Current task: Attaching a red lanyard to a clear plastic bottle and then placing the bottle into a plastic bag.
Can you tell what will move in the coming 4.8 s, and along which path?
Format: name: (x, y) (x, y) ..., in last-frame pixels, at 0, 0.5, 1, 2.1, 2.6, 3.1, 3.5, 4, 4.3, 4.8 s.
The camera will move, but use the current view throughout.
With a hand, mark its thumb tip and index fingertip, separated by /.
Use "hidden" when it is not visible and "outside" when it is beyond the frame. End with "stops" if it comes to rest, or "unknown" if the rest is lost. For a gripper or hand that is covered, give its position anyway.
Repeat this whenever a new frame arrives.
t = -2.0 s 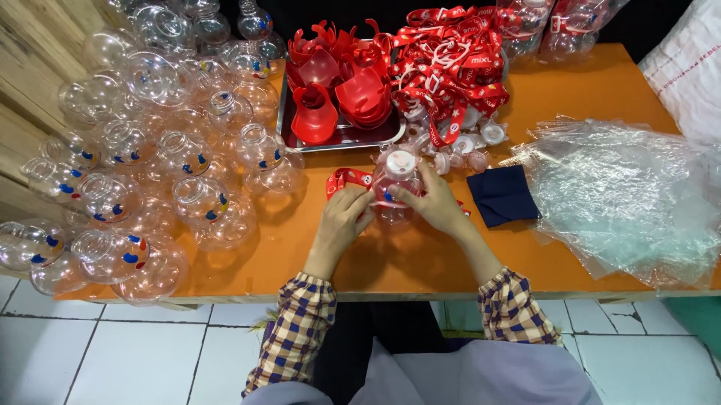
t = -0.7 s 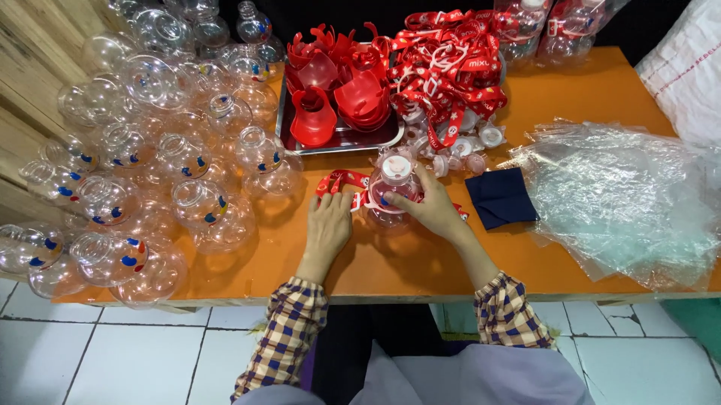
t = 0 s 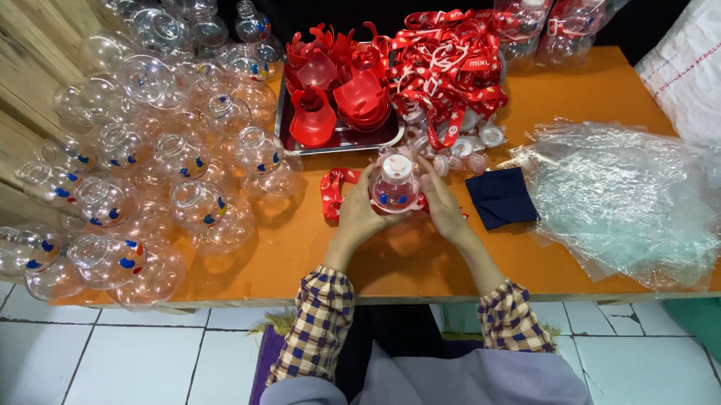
clear snowman bottle with white cap: (394, 190) (394, 189) (398, 191) (397, 187) (397, 189) (385, 181) (369, 174) (354, 167) stops
red printed lanyard: (336, 189) (338, 187) (426, 217) (434, 220) (432, 212) (414, 201) (406, 187) (399, 184) stops
left hand: (412, 220)/(378, 165) (410, 217)/(380, 172) (409, 217)/(378, 173) (413, 214)/(380, 168) (411, 222)/(382, 175) (387, 214)/(364, 167) (393, 209)/(348, 165) (381, 204)/(323, 164) (380, 202)/(324, 164) (374, 198)/(320, 165)
right hand: (426, 174)/(417, 155) (421, 189)/(424, 212) (433, 198)/(443, 213) (424, 190)/(416, 176) (403, 212)/(404, 175) (396, 209)/(407, 177) (403, 194)/(410, 169) (419, 202)/(421, 193) (420, 198)/(426, 181) (537, 182)/(539, 167)

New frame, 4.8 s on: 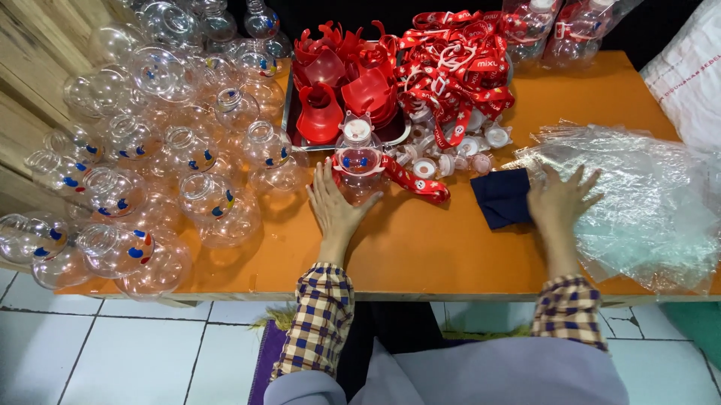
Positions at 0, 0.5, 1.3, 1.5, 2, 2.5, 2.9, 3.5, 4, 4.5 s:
clear plastic bag: hidden (617, 173) (423, 254) (419, 255) (396, 244) stops
left hand: (380, 194)/(326, 161) (379, 194)/(324, 160) (369, 211)/(381, 207) (389, 237)/(384, 212) (384, 259)/(373, 226) (385, 263)/(368, 227) stops
right hand: (541, 182)/(543, 168) (573, 178)/(584, 164) (420, 220)/(421, 200) (438, 231)/(440, 202) (415, 243)/(437, 242) (433, 230)/(441, 217) (447, 223)/(450, 224) (485, 214)/(478, 223) (451, 256)/(456, 211) (460, 257)/(459, 224)

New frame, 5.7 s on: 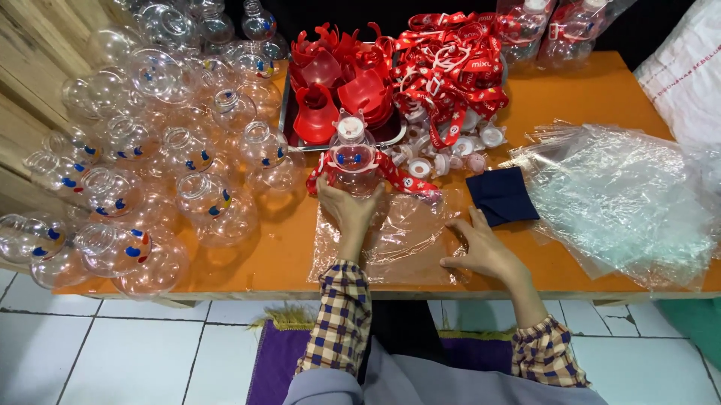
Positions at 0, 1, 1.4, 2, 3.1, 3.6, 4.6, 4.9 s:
clear snowman bottle with white cap: (353, 161) (366, 166) (353, 159) (330, 159) (389, 183) (387, 177) (373, 172) (374, 172)
red printed lanyard: (398, 179) (404, 169) (415, 134) (423, 163) (466, 169) (458, 175) stops
left hand: (387, 188)/(326, 173) (393, 205)/(339, 169) (380, 199)/(336, 172) (313, 197)/(342, 173) (395, 207)/(368, 167) (396, 220)/(360, 163) (396, 205)/(350, 162) (397, 206)/(349, 164)
right hand: (440, 270)/(446, 227) (409, 192)/(410, 164) (450, 123)/(445, 112) (494, 170)/(492, 148) (521, 156)/(515, 143) (488, 165)/(478, 156) (540, 147)/(527, 170) (529, 158)/(519, 161)

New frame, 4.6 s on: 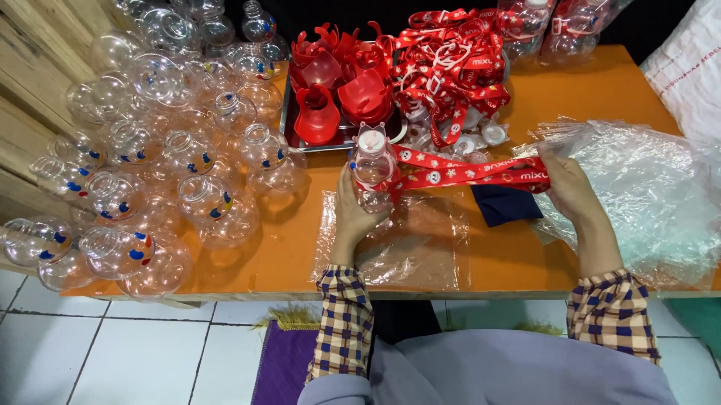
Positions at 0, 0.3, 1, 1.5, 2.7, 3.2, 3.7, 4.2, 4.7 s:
red printed lanyard: (467, 173) (464, 174) (460, 179) (459, 184) (446, 168) (434, 176) (420, 174) (427, 175) (426, 167)
right hand: (541, 144)/(528, 168) (531, 155)/(521, 158) (502, 171)/(497, 158) (495, 176)/(501, 190) (479, 148)/(482, 155) (461, 140)/(463, 129) (435, 190)/(429, 177) (434, 191)/(428, 183) (418, 173)/(430, 183)

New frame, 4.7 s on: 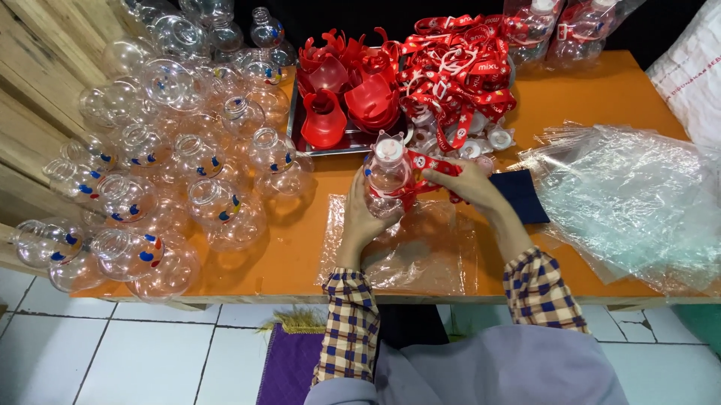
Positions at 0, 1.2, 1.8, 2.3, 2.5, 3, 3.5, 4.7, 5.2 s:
clear snowman bottle with white cap: (388, 179) (398, 178) (402, 182) (469, 179) (499, 176) (472, 197) (468, 208) (467, 205) (460, 215)
red printed lanyard: (430, 170) (426, 179) (431, 184) (493, 211) (512, 216) (504, 229) (498, 230) (494, 229) (486, 222)
clear plastic bag: (400, 244) (400, 244) (400, 244) (400, 244) (400, 244) (383, 235) (369, 227) stops
left hand: (404, 220)/(367, 171) (405, 213)/(371, 170) (386, 203)/(380, 171) (388, 197)/(362, 170) (383, 194)/(375, 179) (401, 255)/(376, 222) (418, 229)/(417, 210) (419, 215)/(419, 206) (423, 214)/(425, 191)
right hand: (422, 176)/(434, 187) (447, 124)/(420, 145) (411, 177)/(423, 154) (521, 186)/(515, 179) (552, 185)/(535, 184) (529, 205)/(519, 199) (530, 213)/(509, 191) (528, 209)/(512, 193) (515, 213)/(501, 199)

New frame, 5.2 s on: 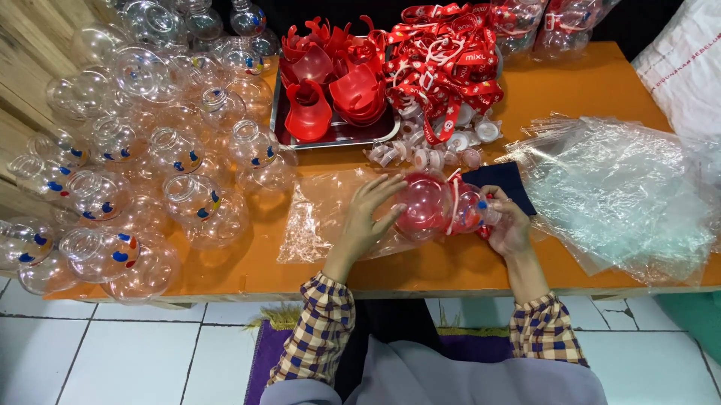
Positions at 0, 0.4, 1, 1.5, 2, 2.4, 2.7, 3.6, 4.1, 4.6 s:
clear snowman bottle with white cap: (443, 207) (443, 208) (446, 214) (451, 213) (452, 210) (448, 193) (443, 190) (425, 197) stops
red printed lanyard: (469, 214) (462, 197) (458, 199) (464, 195) (467, 195) (480, 202) (477, 213) (462, 229) stops
clear plastic bag: (355, 217) (360, 216) (361, 220) (359, 206) (362, 205) (368, 169) (362, 162) (352, 180) (356, 189) (351, 189)
left hand: (405, 207)/(406, 183) (422, 218)/(416, 170) (431, 232)/(432, 181) (446, 256)/(456, 175) (426, 249)/(453, 182) (431, 242)/(418, 242) (424, 225)/(390, 200) (422, 216)/(413, 196) (434, 217)/(428, 197) (423, 204)/(420, 181)
right hand: (496, 204)/(483, 191) (494, 211)/(488, 194) (492, 215)/(487, 201) (495, 212)/(490, 199) (494, 211)/(490, 199) (503, 203)/(499, 194) (498, 199)/(492, 190) (470, 206)/(461, 190) stops

